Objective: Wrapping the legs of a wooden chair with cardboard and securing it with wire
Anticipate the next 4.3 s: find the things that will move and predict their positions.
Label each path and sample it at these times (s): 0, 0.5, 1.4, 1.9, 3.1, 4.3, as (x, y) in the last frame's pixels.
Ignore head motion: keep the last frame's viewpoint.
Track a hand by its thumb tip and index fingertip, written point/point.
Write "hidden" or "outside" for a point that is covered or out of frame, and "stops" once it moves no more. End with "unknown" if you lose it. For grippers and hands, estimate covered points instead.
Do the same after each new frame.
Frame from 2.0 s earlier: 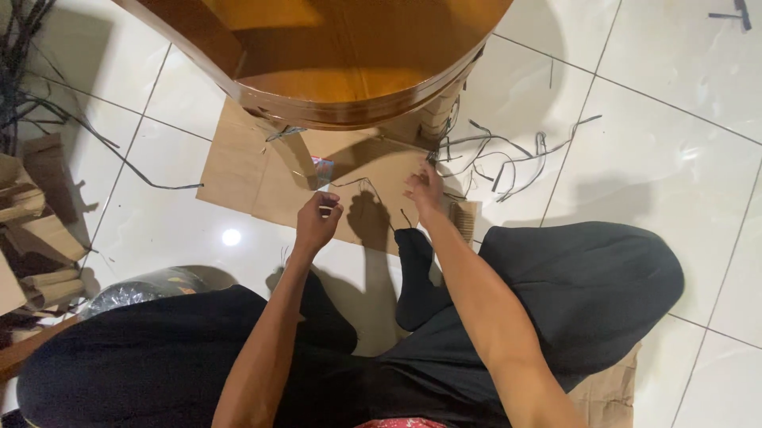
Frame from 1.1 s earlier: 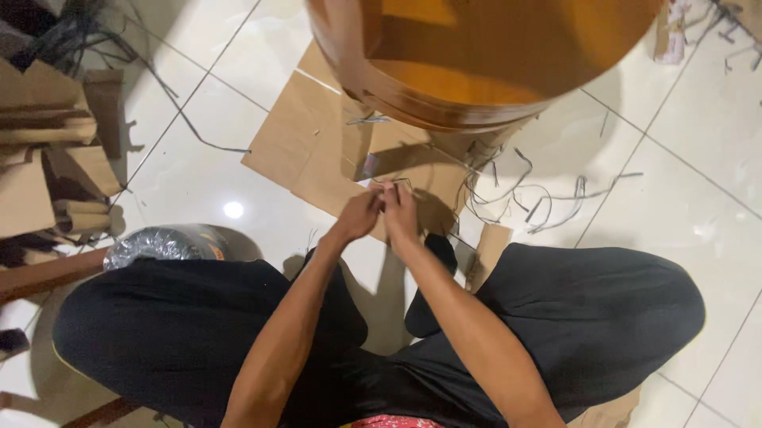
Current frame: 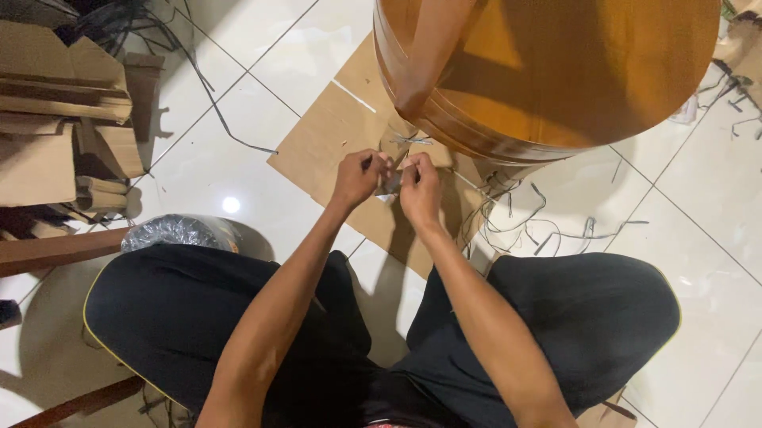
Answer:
right hand: (409, 167)/(403, 170) (391, 188)/(385, 192) (390, 181)/(389, 189) (415, 155)/(405, 161) (416, 160)/(420, 164) (424, 159)/(425, 160)

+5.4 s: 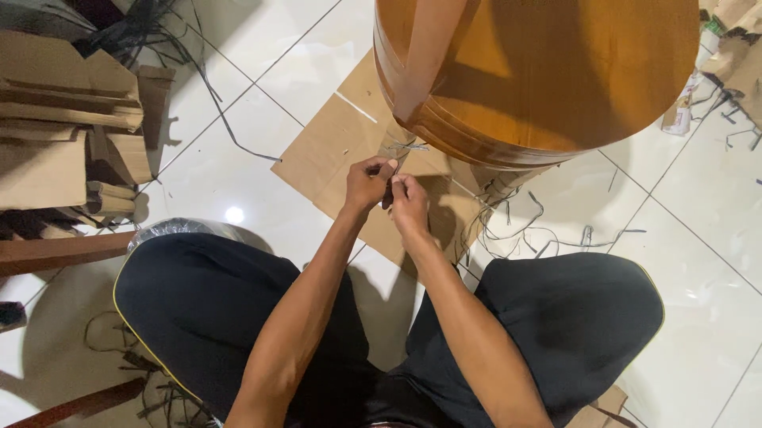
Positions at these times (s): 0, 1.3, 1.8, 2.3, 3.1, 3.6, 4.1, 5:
right hand: (395, 181)/(387, 184) (400, 169)/(406, 172) (400, 165)/(400, 165) (398, 171)/(393, 163) (400, 169)/(399, 164) stops

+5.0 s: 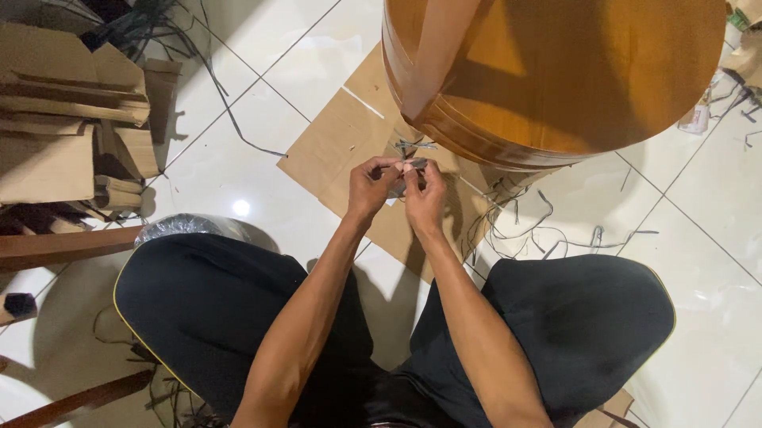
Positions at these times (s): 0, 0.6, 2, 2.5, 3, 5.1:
dark wire tie: hidden hidden (479, 224) (437, 163) (394, 205) (408, 165)
left hand: (402, 169)/(401, 164) (388, 165)/(392, 161) (385, 188)/(381, 186) (370, 155)/(367, 151) (361, 177)/(359, 174) (386, 145)/(387, 142)
right hand: (408, 166)/(405, 163) (428, 161)/(419, 165) (493, 224)/(510, 228) (442, 161)/(447, 158) (403, 213)/(402, 211) (437, 168)/(427, 164)

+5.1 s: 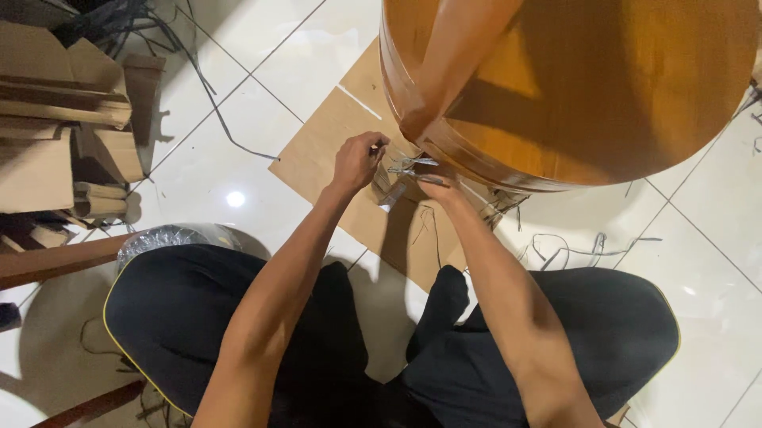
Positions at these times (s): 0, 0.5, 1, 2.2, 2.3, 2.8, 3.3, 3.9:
dark wire tie: (407, 166) (399, 187) (402, 181) (400, 180) (404, 182) (399, 184) (402, 177) (398, 185)
left hand: (385, 148)/(386, 145) (387, 171)/(386, 178) (403, 176)/(400, 175) (401, 179)/(400, 182) (399, 178)/(398, 187) (397, 178)/(396, 188) (402, 176)/(401, 171) (397, 179)/(397, 185)
right hand: (438, 167)/(427, 162) (412, 189)/(406, 189) (400, 202)/(396, 201) (410, 175)/(411, 172) (420, 177)/(416, 177) (401, 183)/(401, 185) stops

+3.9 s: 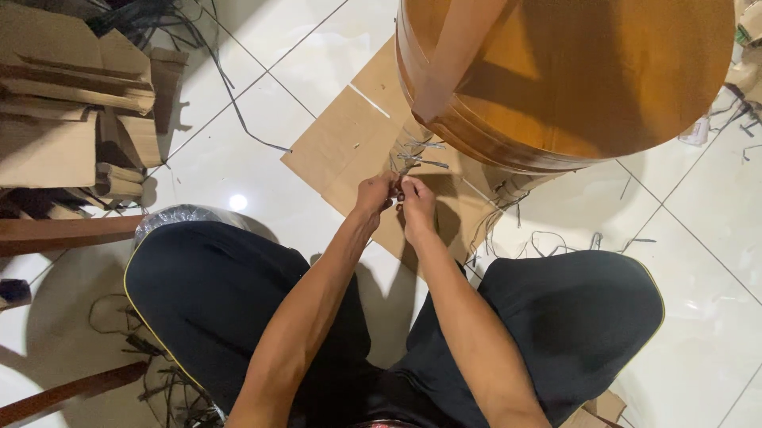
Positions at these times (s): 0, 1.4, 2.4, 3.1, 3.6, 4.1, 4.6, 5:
left hand: (396, 175)/(396, 182) (383, 170)/(382, 176) (400, 173)/(395, 174) (395, 175)/(398, 175) (397, 174)/(398, 177) (398, 176)/(398, 178) (397, 177)/(397, 177) (397, 176)/(394, 172)
right hand: (405, 180)/(400, 180) (423, 173)/(429, 167) (431, 166)/(428, 164) (411, 177)/(406, 178) (399, 185)/(393, 188) (400, 178)/(408, 183) (402, 177)/(401, 175) (406, 173)/(403, 176)

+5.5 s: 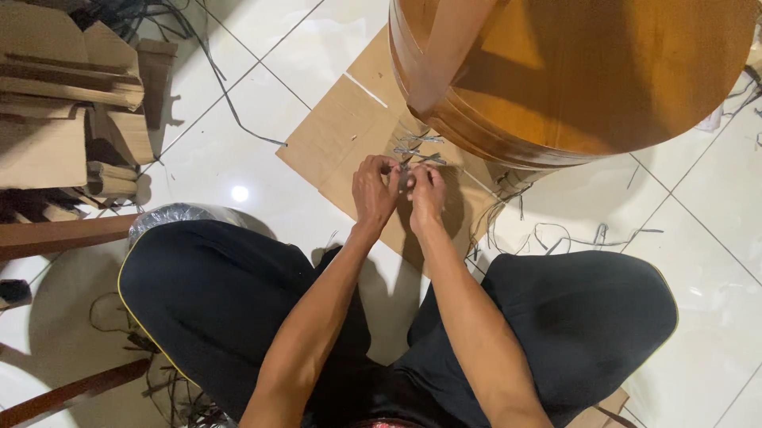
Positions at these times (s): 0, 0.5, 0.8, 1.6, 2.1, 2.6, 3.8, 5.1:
long dark wire tie: (604, 244) (604, 244) (604, 244) (604, 244) (604, 244) (609, 231) (393, 202) (394, 171)
left hand: (399, 170)/(395, 168) (394, 166)/(392, 164) (393, 174)/(389, 164) (392, 214)/(389, 211) (393, 219)/(391, 216) (394, 219)/(394, 216) (385, 206)/(384, 215) (388, 179)/(388, 182)
right hand: (413, 165)/(413, 168) (424, 163)/(423, 164) (433, 171)/(430, 174) (484, 227)/(483, 221) (523, 239)/(525, 230) (521, 243)/(528, 246) (421, 196)/(416, 192) (413, 180)/(407, 180)

